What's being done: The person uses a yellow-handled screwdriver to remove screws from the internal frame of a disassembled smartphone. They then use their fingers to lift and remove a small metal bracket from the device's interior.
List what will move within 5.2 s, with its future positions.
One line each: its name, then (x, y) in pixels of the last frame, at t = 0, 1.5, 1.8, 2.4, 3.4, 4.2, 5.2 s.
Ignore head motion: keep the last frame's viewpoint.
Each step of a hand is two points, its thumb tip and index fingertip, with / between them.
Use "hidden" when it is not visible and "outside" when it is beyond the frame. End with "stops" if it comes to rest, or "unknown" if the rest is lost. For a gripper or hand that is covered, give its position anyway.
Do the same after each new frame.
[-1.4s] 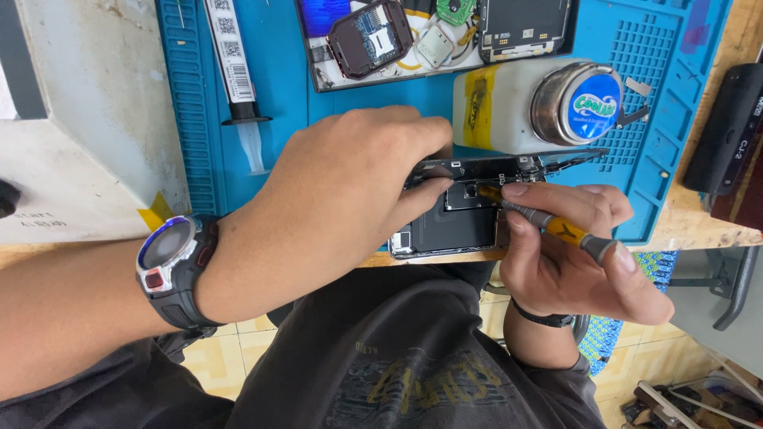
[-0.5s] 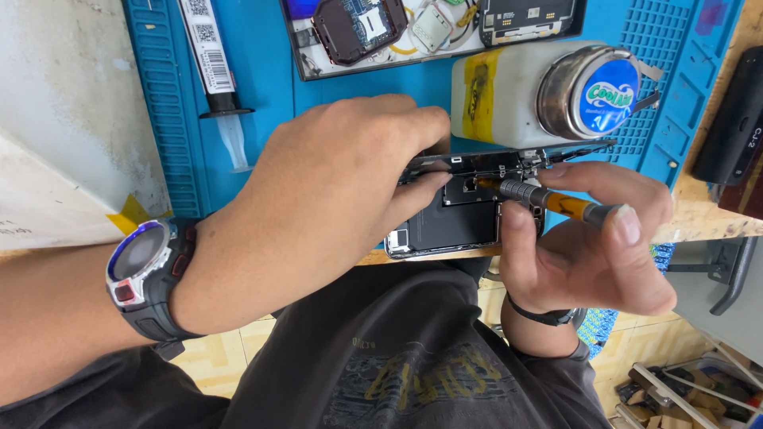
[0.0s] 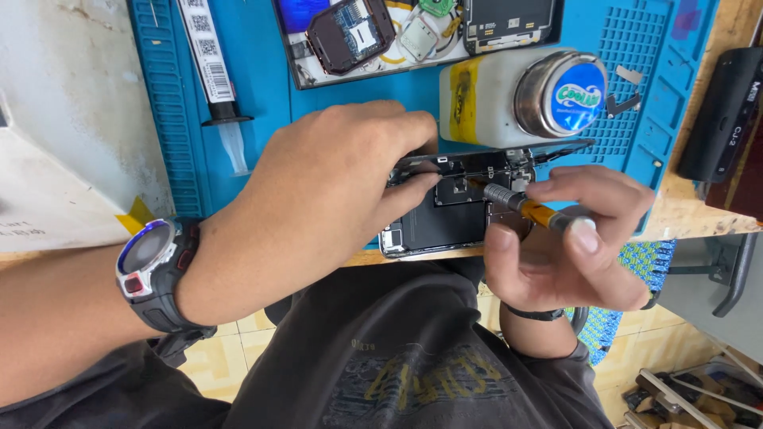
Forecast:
yellow-handled screwdriver: (523, 206) (529, 213) (528, 212) (582, 250) (620, 200) (655, 215) (589, 224)
opened smartphone with hinged screen: (458, 207) (463, 212) (463, 212) (470, 209) (476, 200) (470, 206) (471, 203)
left hand: (431, 177)/(406, 168) (435, 181)/(418, 171) (435, 183)/(417, 169) (439, 182)/(419, 170) (440, 174)/(425, 169) (436, 179)/(422, 174) (440, 174)/(424, 162)
right hand: (507, 222)/(579, 243) (497, 223)/(579, 241) (497, 206)/(583, 243) (534, 219)/(727, 305) (604, 179)/(606, 157) (634, 190)/(631, 177) (550, 212)/(671, 247)

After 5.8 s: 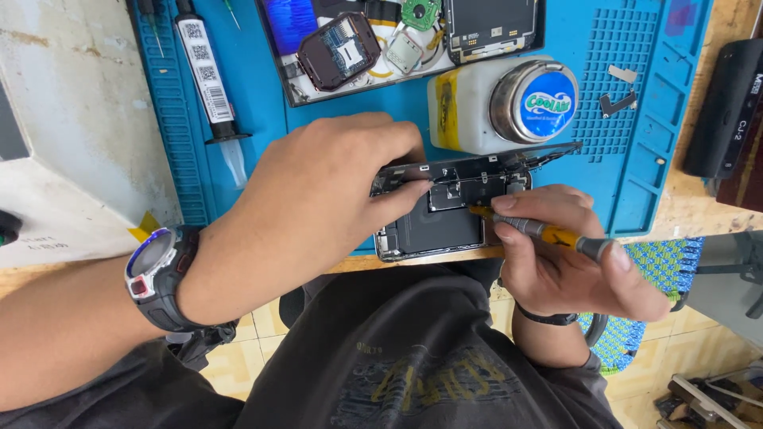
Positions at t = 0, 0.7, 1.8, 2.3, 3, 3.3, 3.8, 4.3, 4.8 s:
yellow-handled screwdriver: (544, 231) (508, 259) (529, 248) (598, 282) (623, 230) (615, 219) (622, 230) (718, 274) (590, 252)
right hand: (516, 217)/(602, 263) (494, 288)/(550, 303) (504, 247)/(577, 285) (545, 241)/(745, 342) (604, 197)/(595, 188) (601, 194)/(589, 181) (598, 203)/(595, 191) (697, 251)/(717, 247) (549, 224)/(671, 284)

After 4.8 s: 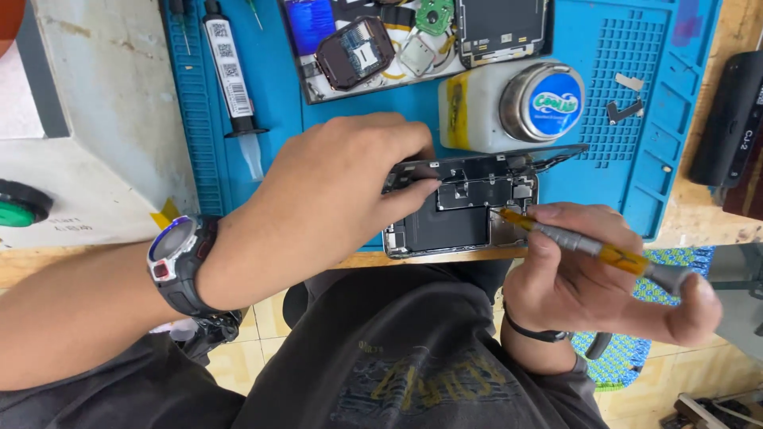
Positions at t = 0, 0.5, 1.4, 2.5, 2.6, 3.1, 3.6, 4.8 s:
yellow-handled screwdriver: (595, 248) (527, 220) (492, 227) (494, 229) (494, 228) (537, 231) (649, 265) (623, 204)
right hand: (555, 223)/(673, 278) (502, 202)/(578, 245) (474, 223)/(529, 259) (466, 233)/(536, 269) (484, 212)/(530, 264) (507, 210)/(592, 257) (622, 244)/(622, 217) (613, 174)/(595, 162)

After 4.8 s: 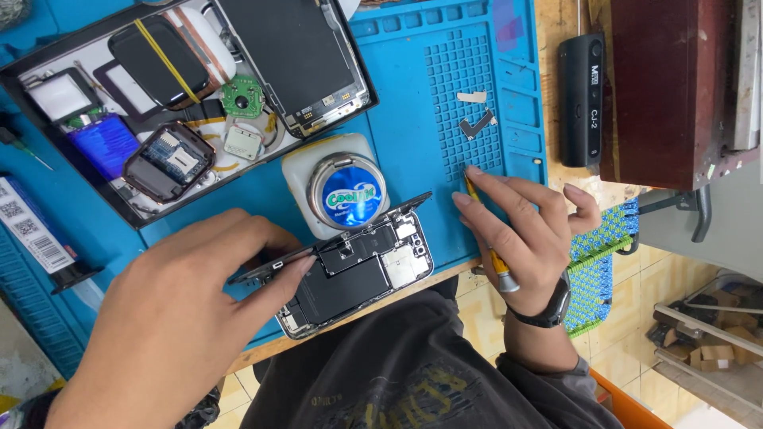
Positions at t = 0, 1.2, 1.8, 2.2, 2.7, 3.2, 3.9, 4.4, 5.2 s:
yellow-handled screwdriver: (490, 236) (585, 282) (553, 329) (375, 311) (363, 314) (314, 347) (302, 369) (319, 351) (329, 345)
opened smartphone with hinged screen: (351, 273) (348, 280) (342, 280) (326, 290) (320, 295) (322, 293) (319, 298) stops
left hand: (301, 272)/(295, 262) (302, 274)/(291, 267) (306, 270)/(285, 265) (298, 271)/(269, 271) stops
right hand: (473, 209)/(456, 199) (551, 267)/(548, 245) (519, 327)/(646, 348) (360, 290)/(406, 340) (351, 290)/(390, 342) (310, 312)/(305, 411) (313, 374)/(329, 414) (314, 314)/(329, 405) (324, 316)/(338, 396)

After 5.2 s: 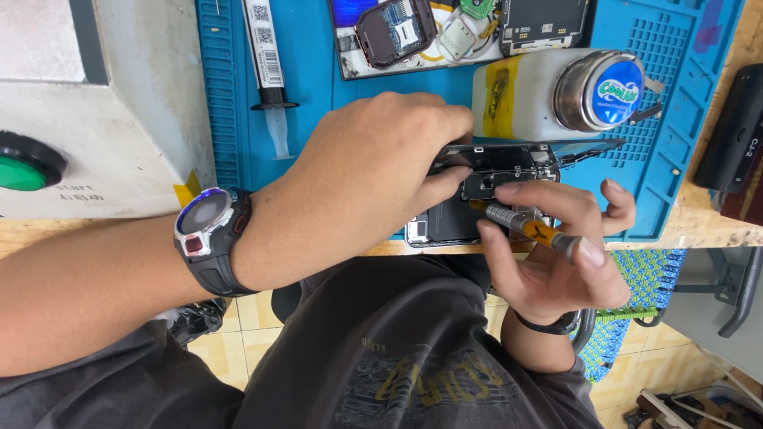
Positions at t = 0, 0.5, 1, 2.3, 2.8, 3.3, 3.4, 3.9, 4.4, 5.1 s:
yellow-handled screwdriver: (525, 225) (616, 287) (645, 226) (719, 274) hidden hidden hidden hidden hidden hidden
opened smartphone with hinged screen: (482, 199) (490, 199) (505, 198) (500, 202) (492, 196) (480, 203) (476, 200) (460, 191) (459, 189) (453, 188)
left hand: (465, 172)/(445, 161) (465, 169)/(438, 165) (481, 168)/(462, 159) (475, 167)/(447, 164) (467, 161)/(436, 154) (451, 167)/(429, 152) (449, 164)/(428, 150) (440, 156)/(415, 146) stops
right hand: (491, 213)/(576, 249) (569, 247)/(715, 286) (620, 199)/(626, 177) (707, 254)/(688, 231) unknown

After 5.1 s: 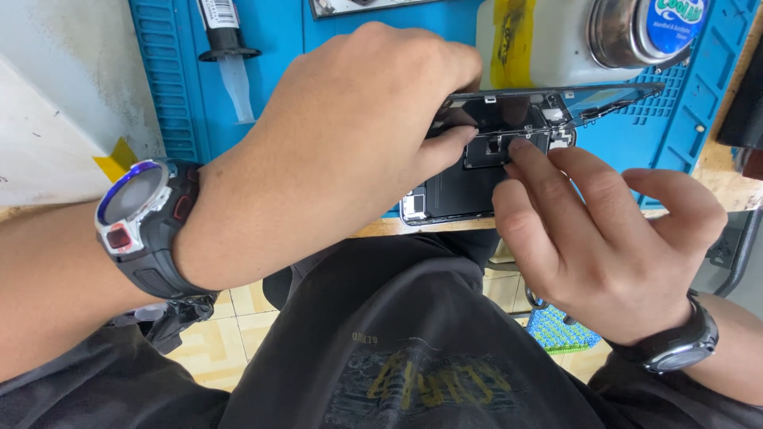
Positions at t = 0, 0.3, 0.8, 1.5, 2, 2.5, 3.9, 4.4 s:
opened smartphone with hinged screen: (488, 168) (488, 168) (492, 167) (491, 164) (492, 164) (507, 174) (608, 167) (607, 169)
left hand: (467, 127)/(438, 115) (465, 125)/(436, 117) (468, 123)/(435, 118) (466, 118)/(439, 123) (467, 119)/(438, 122) (480, 149)/(487, 84) (568, 179)/(585, 154) (573, 172)/(580, 155)
right hand: (505, 182)/(504, 182) (500, 191)/(512, 207) (511, 193)/(515, 210) (503, 184)/(507, 183) (494, 197)/(494, 195) (506, 204)/(504, 213) (574, 219)/(632, 226) (575, 217)/(629, 222)

